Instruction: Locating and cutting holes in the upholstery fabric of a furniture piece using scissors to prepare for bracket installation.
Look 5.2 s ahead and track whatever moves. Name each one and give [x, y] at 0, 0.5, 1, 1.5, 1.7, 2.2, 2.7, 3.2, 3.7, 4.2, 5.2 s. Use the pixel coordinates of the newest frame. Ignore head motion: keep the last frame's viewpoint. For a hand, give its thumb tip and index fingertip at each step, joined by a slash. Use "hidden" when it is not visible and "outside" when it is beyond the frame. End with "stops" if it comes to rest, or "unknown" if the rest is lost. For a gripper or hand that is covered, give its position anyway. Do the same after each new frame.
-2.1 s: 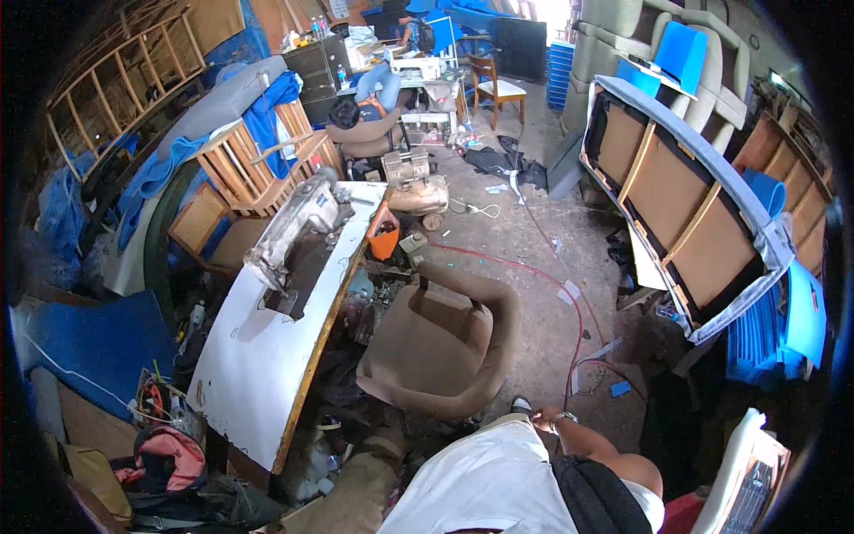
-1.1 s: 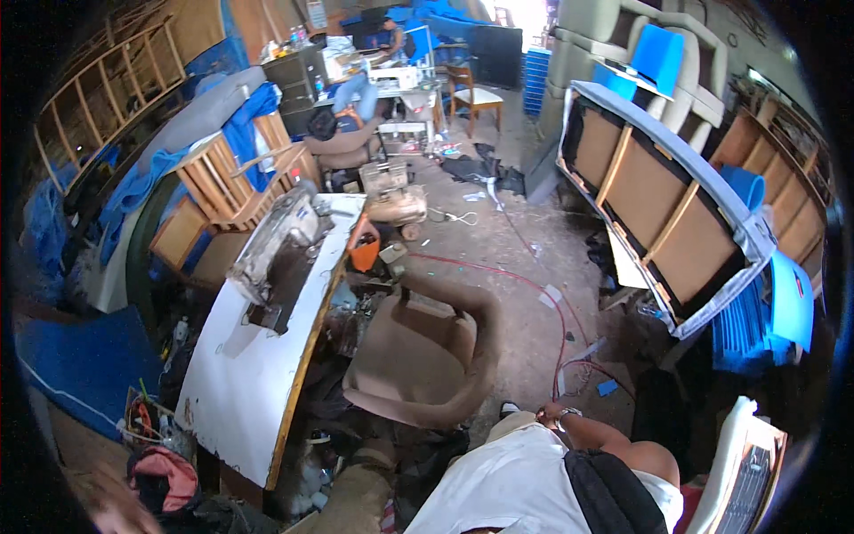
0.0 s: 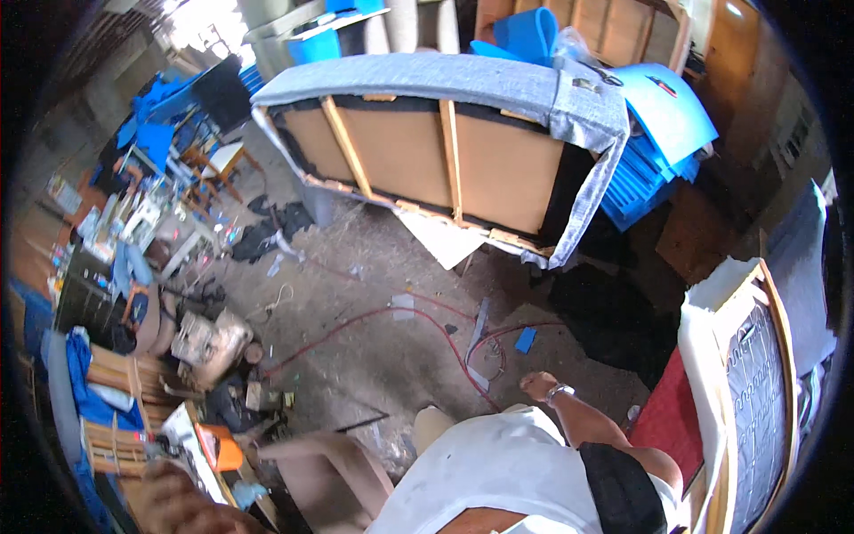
left hand: [207, 497]/[198, 485] [229, 232]/[228, 222] [367, 117]/[370, 104] [417, 89]/[432, 75] [423, 102]/[453, 85] [423, 103]/[455, 85] [422, 103]/[454, 86] [421, 107]/[455, 86] [446, 97]/[483, 84] [459, 96]/[477, 85] [456, 94]/[471, 73]
right hand: [523, 391]/[522, 389] [472, 255]/[476, 245] [535, 52]/[553, 56] [458, 106]/[476, 94] [474, 98]/[499, 87] [466, 94]/[491, 82] [466, 92]/[485, 83] [466, 96]/[480, 87] [493, 96]/[512, 89] [510, 83]/[531, 72] [487, 97]/[506, 86]

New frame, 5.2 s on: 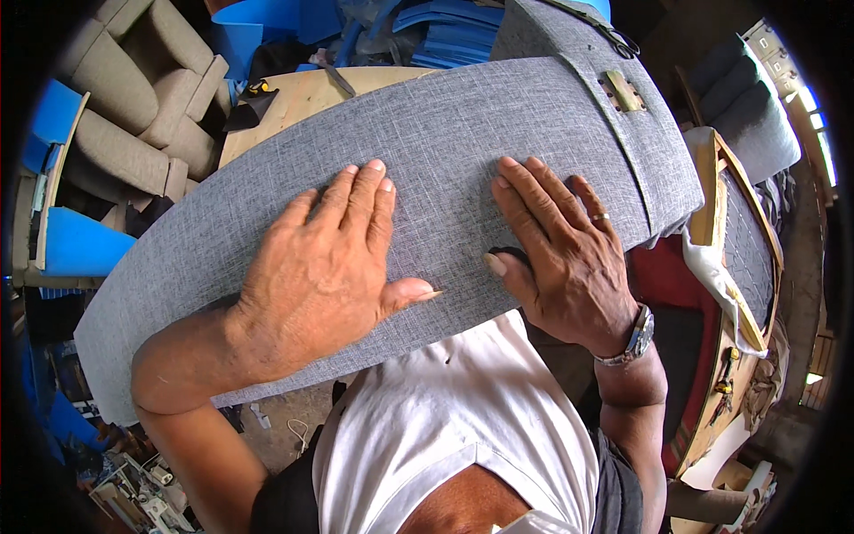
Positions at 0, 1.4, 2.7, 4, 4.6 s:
left hand: [419, 292]/[376, 184] [348, 154]/[335, 95] [356, 157]/[339, 98] [361, 149]/[340, 92] [439, 334]/[445, 212]
right hand: [492, 257]/[499, 187] [515, 295]/[514, 242] [490, 237]/[497, 181] [421, 237]/[427, 162] [525, 195]/[536, 133]

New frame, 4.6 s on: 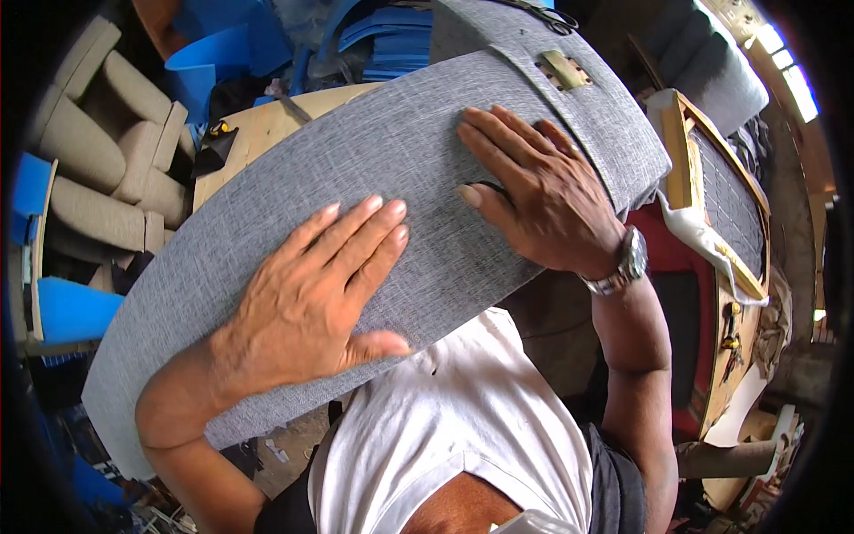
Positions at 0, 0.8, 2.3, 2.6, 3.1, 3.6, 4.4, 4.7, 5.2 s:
left hand: [406, 353]/[393, 232] [400, 336]/[366, 205] [248, 327]/[184, 258] [286, 401]/[205, 319] [231, 328]/[185, 271] [238, 323]/[198, 259] [249, 342]/[212, 271] [324, 432]/[269, 341] [266, 429]/[189, 387]
right hand: [472, 199]/[474, 133] [449, 224]/[442, 153] [410, 260]/[392, 188] [415, 274]/[397, 216] [418, 259]/[401, 212] [420, 264]/[401, 210] [433, 255]/[406, 211] [430, 260]/[406, 213] [440, 243]/[425, 195]

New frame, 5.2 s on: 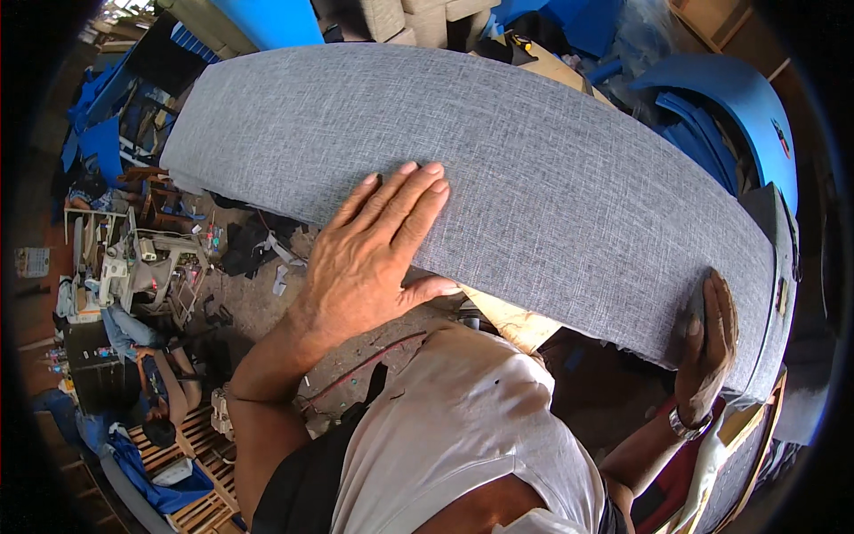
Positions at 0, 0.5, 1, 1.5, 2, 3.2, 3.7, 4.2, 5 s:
left hand: [453, 294]/[442, 182] [423, 270]/[387, 172] [419, 282]/[386, 171] [616, 384]/[660, 276] [661, 362]/[706, 271] [660, 353]/[687, 278] [671, 328]/[703, 240] [686, 184]/[675, 140] [677, 186]/[660, 154]
right hand: [700, 317]/[710, 284] [681, 356]/[692, 342] [678, 305]/[703, 270] [676, 353]/[709, 301] [697, 371]/[725, 324] [701, 347]/[726, 307] [704, 349]/[726, 307] [677, 329]/[694, 278] [676, 326]/[688, 287]

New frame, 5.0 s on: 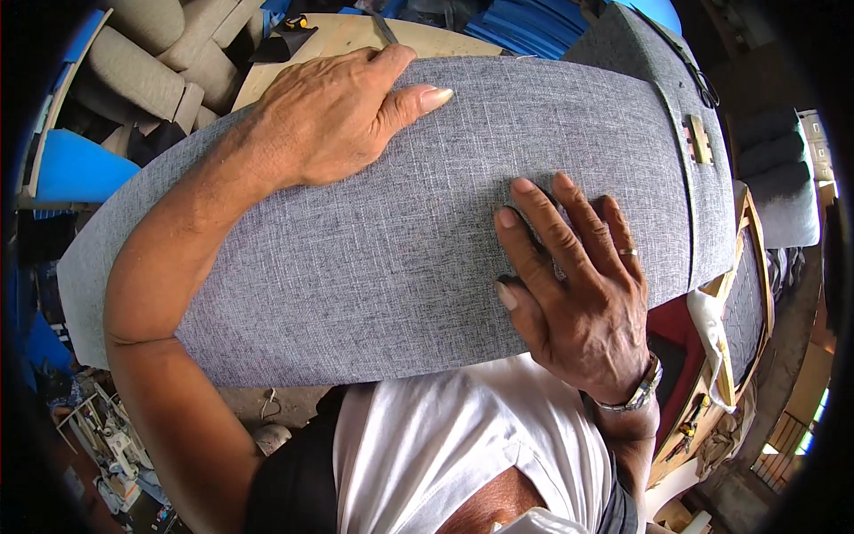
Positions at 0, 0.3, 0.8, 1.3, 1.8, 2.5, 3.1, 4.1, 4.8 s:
left hand: [424, 100]/[396, 71] [428, 99]/[400, 65] [422, 96]/[396, 55] [419, 96]/[395, 56] [418, 93]/[397, 59] [401, 89]/[387, 57] [405, 96]/[387, 54] [441, 123]/[440, 54] [514, 297]/[550, 204]
right hand: [509, 286]/[507, 224] [511, 304]/[507, 244] [509, 265]/[519, 198] [512, 278]/[517, 211] [518, 314]/[520, 251] [568, 276]/[572, 218] [552, 269]/[566, 203] [548, 266]/[565, 216] [545, 307]/[571, 262]

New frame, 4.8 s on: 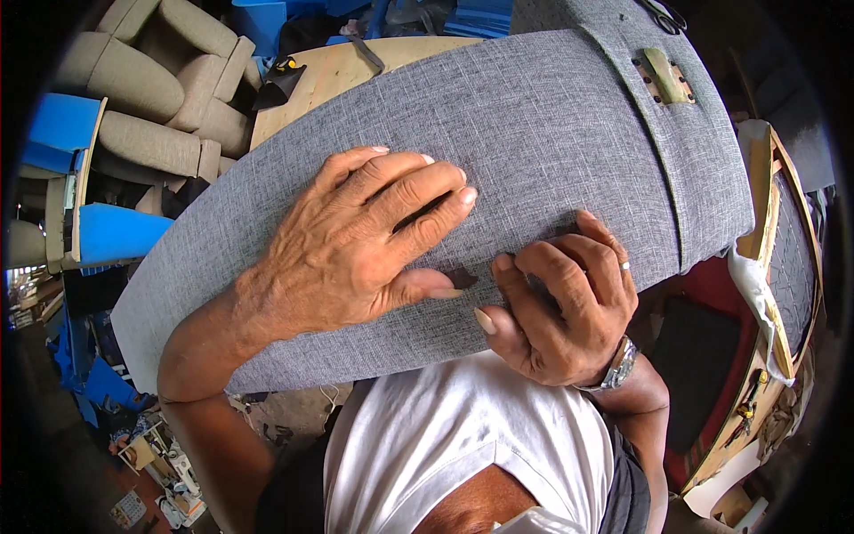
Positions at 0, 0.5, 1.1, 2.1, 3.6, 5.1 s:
left hand: [445, 303]/[470, 203] [453, 296]/[462, 184] [455, 300]/[457, 182] [456, 297]/[428, 159] [443, 306]/[471, 210] [444, 302]/[469, 226]
right hand: [478, 310]/[502, 260] [468, 312]/[494, 248] [462, 314]/[492, 238] [457, 289]/[481, 215] [609, 233]/[608, 211] [497, 313]/[498, 246]

